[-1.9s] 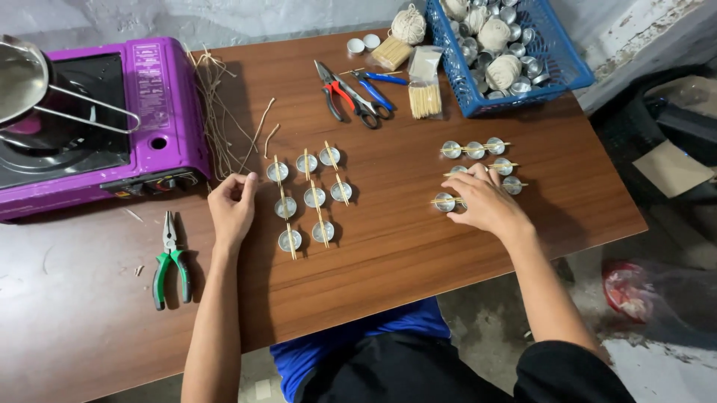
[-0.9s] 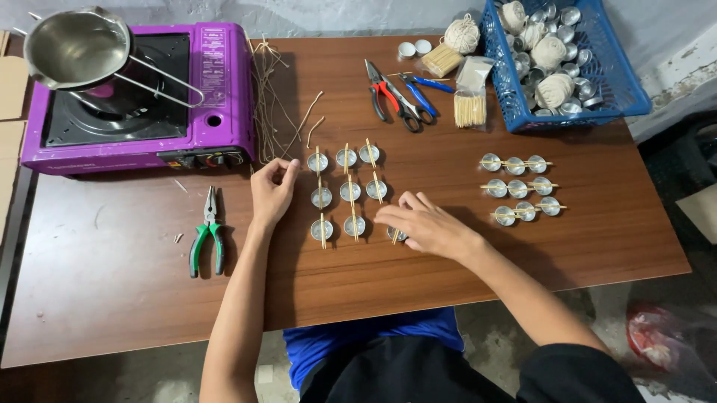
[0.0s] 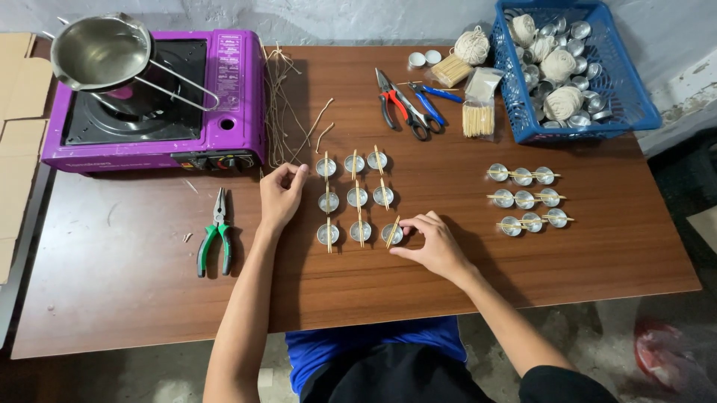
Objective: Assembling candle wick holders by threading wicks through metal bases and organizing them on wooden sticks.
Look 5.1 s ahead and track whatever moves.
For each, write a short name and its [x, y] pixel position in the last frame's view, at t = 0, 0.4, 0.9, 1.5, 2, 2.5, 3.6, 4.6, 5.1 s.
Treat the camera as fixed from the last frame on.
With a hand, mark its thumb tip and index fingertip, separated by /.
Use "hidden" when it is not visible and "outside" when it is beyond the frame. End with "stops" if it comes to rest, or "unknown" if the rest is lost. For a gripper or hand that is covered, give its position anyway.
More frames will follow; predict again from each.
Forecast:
metal tealight cup with wooden sticks: [497, 172] [497, 172] [497, 172] [497, 172] [497, 172] [497, 172] [464, 163] [405, 160] [403, 159]
right hand: [395, 253]/[399, 227] [396, 249]/[393, 225] [396, 246]/[392, 223] [396, 245]/[393, 222] [397, 246]/[394, 221] [514, 192]/[517, 175] [457, 172]/[469, 162] [397, 167]/[419, 162] [414, 158]/[413, 153]

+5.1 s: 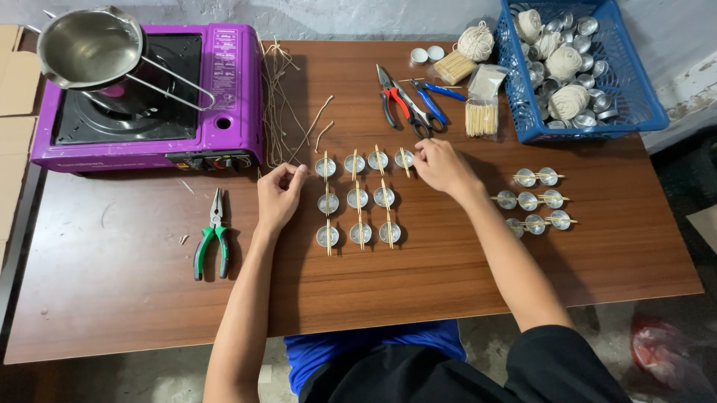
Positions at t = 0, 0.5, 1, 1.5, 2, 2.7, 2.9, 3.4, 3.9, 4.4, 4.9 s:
metal tealight cup with wooden sticks: [506, 200] [506, 200] [506, 200] [506, 200] [506, 200] [498, 197] [475, 190] [427, 190] [422, 195] [408, 195] [408, 195]
right hand: [416, 159]/[415, 152] [415, 171]/[411, 152] [408, 170]/[409, 157] [419, 165]/[413, 152] [527, 201]/[515, 180] [499, 213]/[498, 193] [472, 204]/[478, 187] [418, 207]/[433, 191] [436, 205]/[430, 189] [421, 207]/[416, 190] [421, 208]/[415, 191]

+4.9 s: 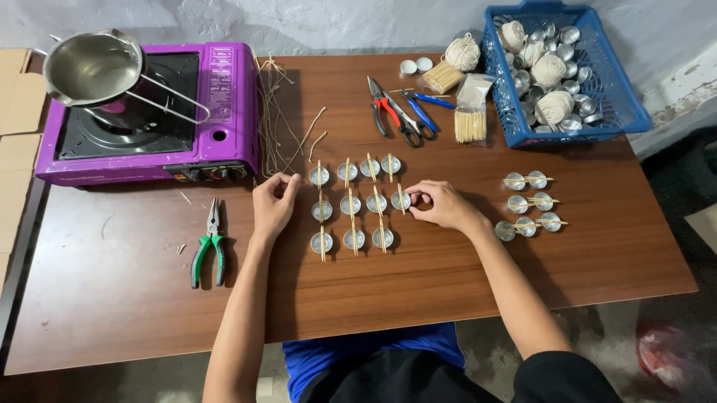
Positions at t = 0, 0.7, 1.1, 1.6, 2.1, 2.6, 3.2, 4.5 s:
metal tealight cup with wooden sticks: [504, 231] [504, 231] [501, 230] [442, 222] [424, 227] [412, 232] stops
right hand: [413, 213]/[407, 196] [522, 249]/[510, 215] [502, 244]/[498, 225] [435, 237]/[447, 217] [438, 240]/[431, 222] [424, 244]/[418, 226] [419, 245]/[414, 228] [514, 193]/[510, 174]

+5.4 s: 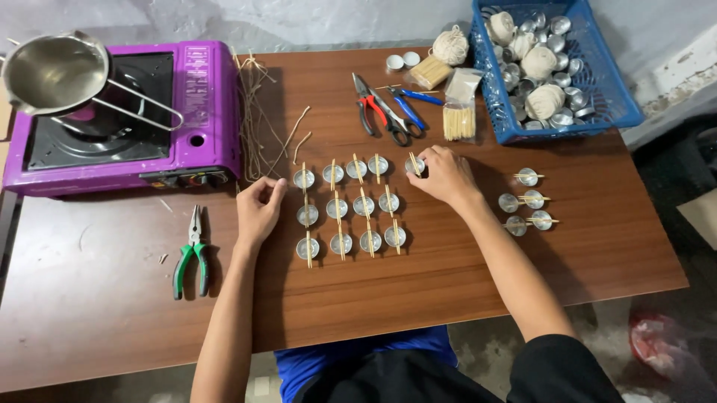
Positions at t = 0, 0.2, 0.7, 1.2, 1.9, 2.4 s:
left hand: [284, 182]/[285, 190] [284, 182]/[285, 191] [285, 182]/[286, 192] [287, 180]/[288, 190] [403, 173]/[399, 155] [404, 171]/[396, 153]
right hand: [409, 179]/[422, 164] [399, 174]/[412, 161] [412, 176]/[411, 158] [438, 181]/[438, 167] [516, 216]/[522, 193] [502, 213]/[510, 195]

